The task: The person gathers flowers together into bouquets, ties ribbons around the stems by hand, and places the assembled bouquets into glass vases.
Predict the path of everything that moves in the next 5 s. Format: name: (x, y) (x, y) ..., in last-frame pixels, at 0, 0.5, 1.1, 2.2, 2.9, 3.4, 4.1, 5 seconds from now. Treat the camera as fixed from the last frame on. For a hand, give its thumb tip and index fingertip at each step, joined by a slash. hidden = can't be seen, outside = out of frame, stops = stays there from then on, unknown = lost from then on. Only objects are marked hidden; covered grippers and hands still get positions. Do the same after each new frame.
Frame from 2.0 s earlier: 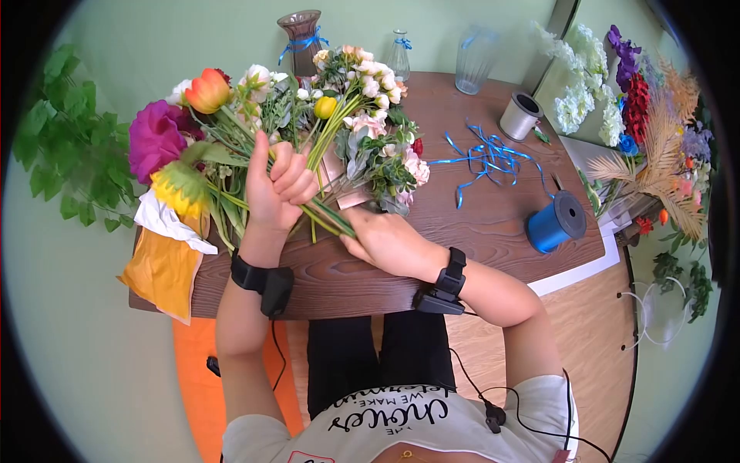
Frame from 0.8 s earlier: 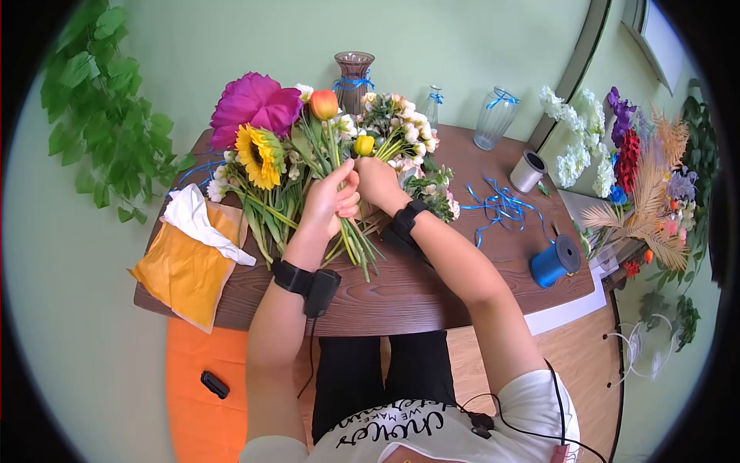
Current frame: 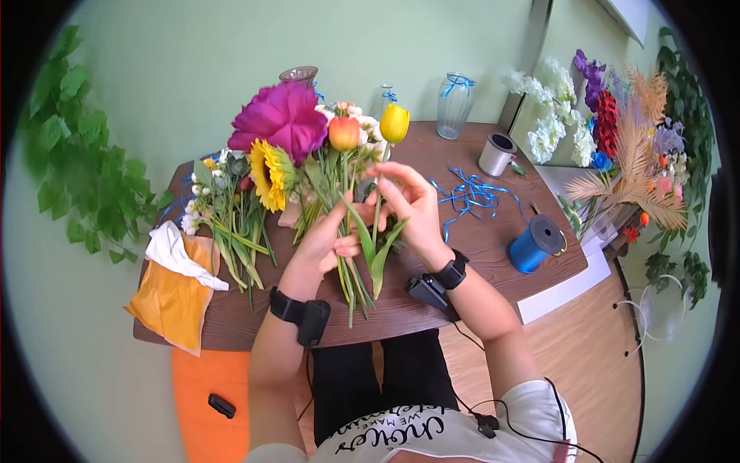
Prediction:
mixed bouquet with magenta peony and sunflower: (318, 168) (336, 182) (324, 174) (269, 170) (292, 177) (304, 182) (424, 158) (414, 164)
yellow tulip: (394, 124) (370, 133) (307, 127) (271, 120) hidden hidden (424, 114) (367, 115)
bunch of pale pink and mauve roses: hidden hidden hidden (415, 118) (316, 146) (340, 146) (386, 129) (340, 119)
left hand: (342, 190)/(374, 209) (385, 249)/(367, 233) (353, 207)/(356, 229) (305, 184)/(316, 197) (353, 206)/(361, 209) (363, 220)/(362, 232) (383, 234)/(386, 224) (395, 245)/(391, 246)
right hand: (383, 181)/(376, 166) (373, 204)/(371, 183) (390, 190)/(392, 182) (385, 190)/(386, 187) (358, 223)/(359, 216) (364, 221)/(357, 207) (387, 193)/(383, 207) (374, 212)/(370, 194)

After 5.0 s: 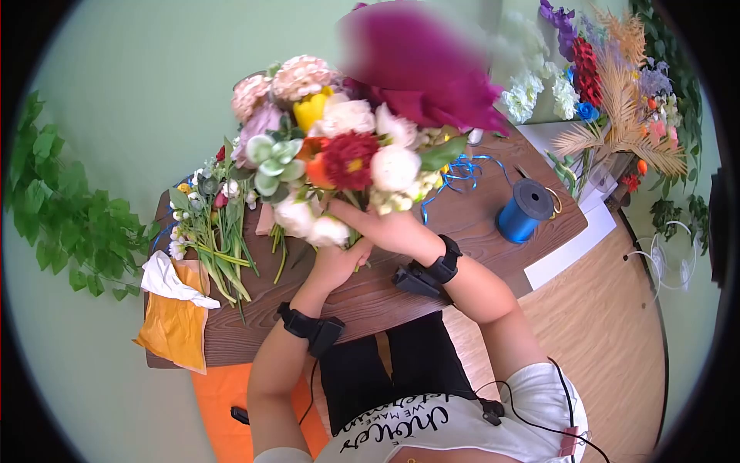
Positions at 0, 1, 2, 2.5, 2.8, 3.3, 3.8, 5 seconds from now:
mixed bouquet with magenta peony and sunflower: (370, 150) (330, 143) (310, 157) (285, 156) (281, 164) (312, 174) (309, 174) (313, 180)
yellow tulip: (311, 110) hidden (197, 163) (170, 175) (182, 169) (212, 173) (212, 143) hidden
bunch of pale pink and mauve roses: (283, 122) (242, 131) (189, 175) (175, 180) (179, 184) (192, 179) (196, 147) hidden
left hand: (370, 237)/(366, 239) (355, 230)/(352, 242) (334, 215)/(340, 202) (322, 211)/(325, 200) (332, 216)/(331, 208) (322, 229)/(316, 225) (337, 221)/(334, 235) (319, 265)/(315, 274)
right hand: (329, 211)/(325, 192) (345, 185)/(343, 181) (372, 159)/(376, 157) (342, 184)/(347, 186) (338, 202)/(336, 186) (338, 239)/(326, 217) (331, 248)/(322, 224) (338, 222)/(336, 189)

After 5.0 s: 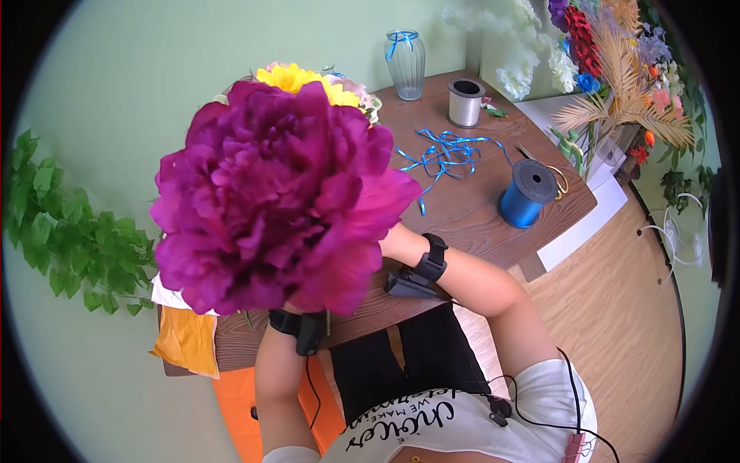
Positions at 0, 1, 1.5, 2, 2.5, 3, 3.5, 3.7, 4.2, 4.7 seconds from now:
mixed bouquet with magenta peony and sunflower: (295, 185) (347, 145) (316, 148) (304, 139) (318, 135) (327, 138) (316, 140) (274, 145) (238, 152) (266, 149)
yellow tulip: hidden (281, 94) (221, 135) (249, 125) (279, 98) (306, 80) (258, 88) (240, 92) (203, 103) (242, 88)
bunch of pale pink and mauve roses: hidden (288, 83) (208, 130) (205, 154) (239, 132) (262, 108) (254, 111) (205, 131) (176, 137) (207, 123)
cut length of blue ribbon: (434, 156) (434, 156) (434, 156) (434, 156) (434, 156) (434, 156) (434, 156) (434, 156) (434, 156) (416, 156)
left hand: (311, 270)/(310, 278) (353, 247)/(352, 245) (343, 236)/(340, 241) (344, 224)/(343, 207) (356, 233)/(353, 238) (329, 223)/(348, 238) (331, 217)/(344, 235) (296, 205)/(310, 219) (270, 199)/(285, 211) (297, 203)/(310, 217)
right hand: (321, 227)/(315, 193) (344, 177)/(338, 175) (347, 226)/(330, 218) (303, 239)/(317, 175) (310, 203)/(317, 209) (314, 194)/(315, 200) (314, 200)/(310, 205) (309, 204)/(304, 209) (364, 172)/(368, 169) (397, 174)/(398, 168)

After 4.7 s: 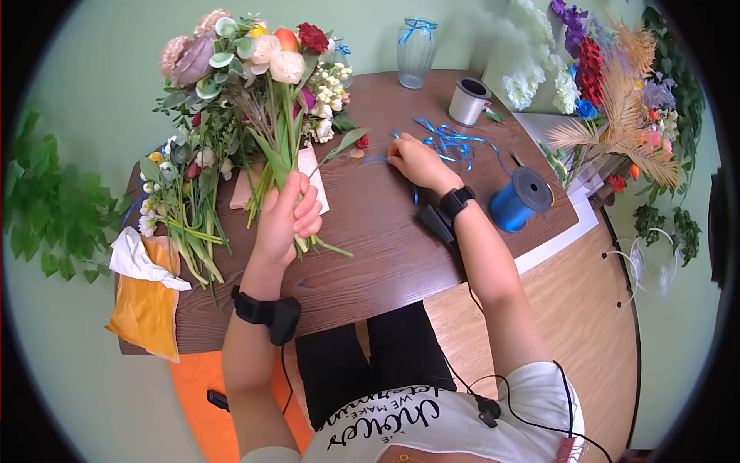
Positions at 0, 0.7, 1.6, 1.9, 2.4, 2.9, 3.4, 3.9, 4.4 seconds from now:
mixed bouquet with magenta peony and sunflower: (268, 104) (296, 105) (341, 104) (328, 100) (275, 100) (285, 99) (295, 97) (309, 100) (335, 91)
yellow tulip: (258, 32) (279, 31) hidden hidden hidden hidden hidden hidden hidden
bunch of pale pink and mauve roses: (208, 64) (224, 67) (331, 51) (298, 46) (221, 51) (245, 47) (268, 44) (283, 45) (350, 42)
cut length of blue ribbon: (430, 141) (373, 160) (373, 161) (379, 160) (342, 168) (367, 143) (320, 185) (328, 190) (330, 201)
left hand: (292, 171)/(304, 188) (311, 187)/(321, 212) (352, 213)/(350, 217) (322, 188)/(342, 205) (282, 169)/(308, 192) unknown
right hand: (391, 159)/(393, 153) (339, 185)/(332, 187) (323, 222)/(320, 214) (335, 203)/(326, 195) (356, 179)/(355, 169) (445, 132)/(437, 118) (333, 196)/(330, 167) (335, 197)/(335, 186) (332, 203)/(339, 193)

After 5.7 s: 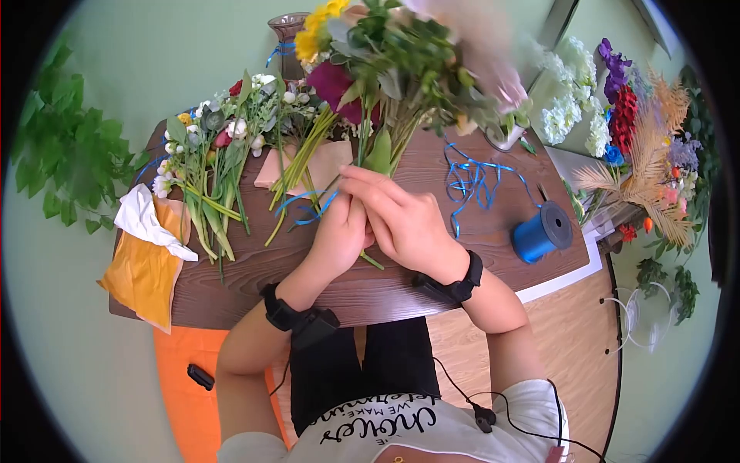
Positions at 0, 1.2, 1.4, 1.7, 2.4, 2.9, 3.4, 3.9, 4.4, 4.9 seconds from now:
mixed bouquet with magenta peony and sunflower: (399, 87) (339, 68) (344, 67) (370, 75) (380, 81) (321, 81) (339, 62) (340, 61) (356, 85) (347, 74)
yellow tulip: hidden hidden hidden hidden (378, 7) hidden hidden hidden (357, 15) hidden
bunch of pale pink and mauve roses: (451, 58) (321, 8) (329, 5) (352, 14) (296, 12) (335, 26) (378, 24) (355, 14) (303, 32) (381, 33)
cut length of blue ribbon: (318, 201) (375, 162) (370, 175) (401, 158) (354, 201) (314, 171) (283, 178) (351, 170) (350, 182) (320, 170)
left hand: (360, 188)/(374, 196) (320, 155)/(347, 174) (317, 154)/(350, 168) (330, 159)/(360, 177) (329, 172)/(373, 209) (324, 158)/(346, 172) (347, 179)/(342, 169) (330, 161)/(353, 182) (330, 164)/(370, 182) (336, 167)/(346, 163)
right hand: (370, 206)/(355, 186) (394, 180)/(388, 157) (388, 181)/(394, 177) (422, 158)/(427, 173) (368, 187)/(365, 192) (428, 149)/(437, 131) (315, 172)/(318, 159) (363, 176)/(363, 174) (355, 181)/(358, 183) (366, 175)/(367, 159)

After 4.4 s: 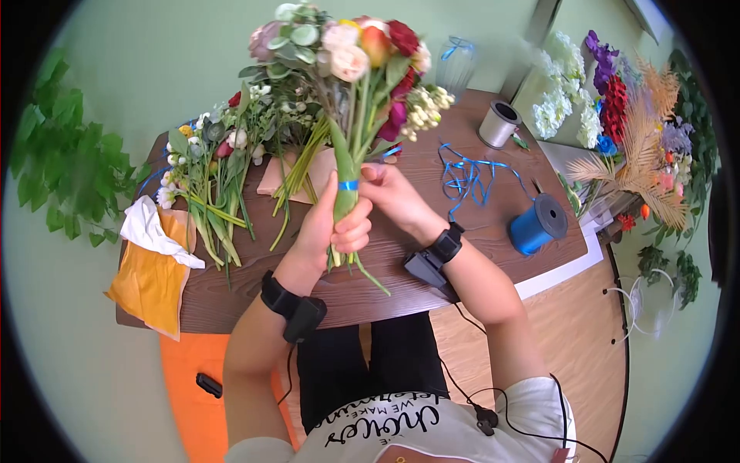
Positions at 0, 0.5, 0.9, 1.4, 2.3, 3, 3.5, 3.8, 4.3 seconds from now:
mixed bouquet with magenta peony and sunflower: (350, 93) (342, 82) (424, 91) (394, 130) (389, 135) stops
bunch of pale pink and mauve roses: (298, 44) (372, 41) (481, 103) (439, 143) stops
cut length of blue ribbon: (349, 185) (321, 174) (357, 174) (362, 194) (365, 185) (377, 187) (377, 181) (374, 182) (376, 198)
left hand: (330, 168)/(369, 183) (335, 171)/(344, 167) (363, 185)/(353, 173) (358, 193)/(348, 192) (357, 198)/(356, 183) (373, 199)/(370, 182) (373, 195)/(372, 198) (374, 199)/(368, 202) (367, 190)/(375, 196)
right hand: (354, 184)/(356, 186) (364, 177)/(365, 162) (351, 189)/(352, 162) (347, 192)/(345, 182) (365, 185)/(360, 187) (372, 187)/(368, 186) (373, 185)/(371, 184) (371, 186)/(371, 185) (382, 190)/(381, 191)

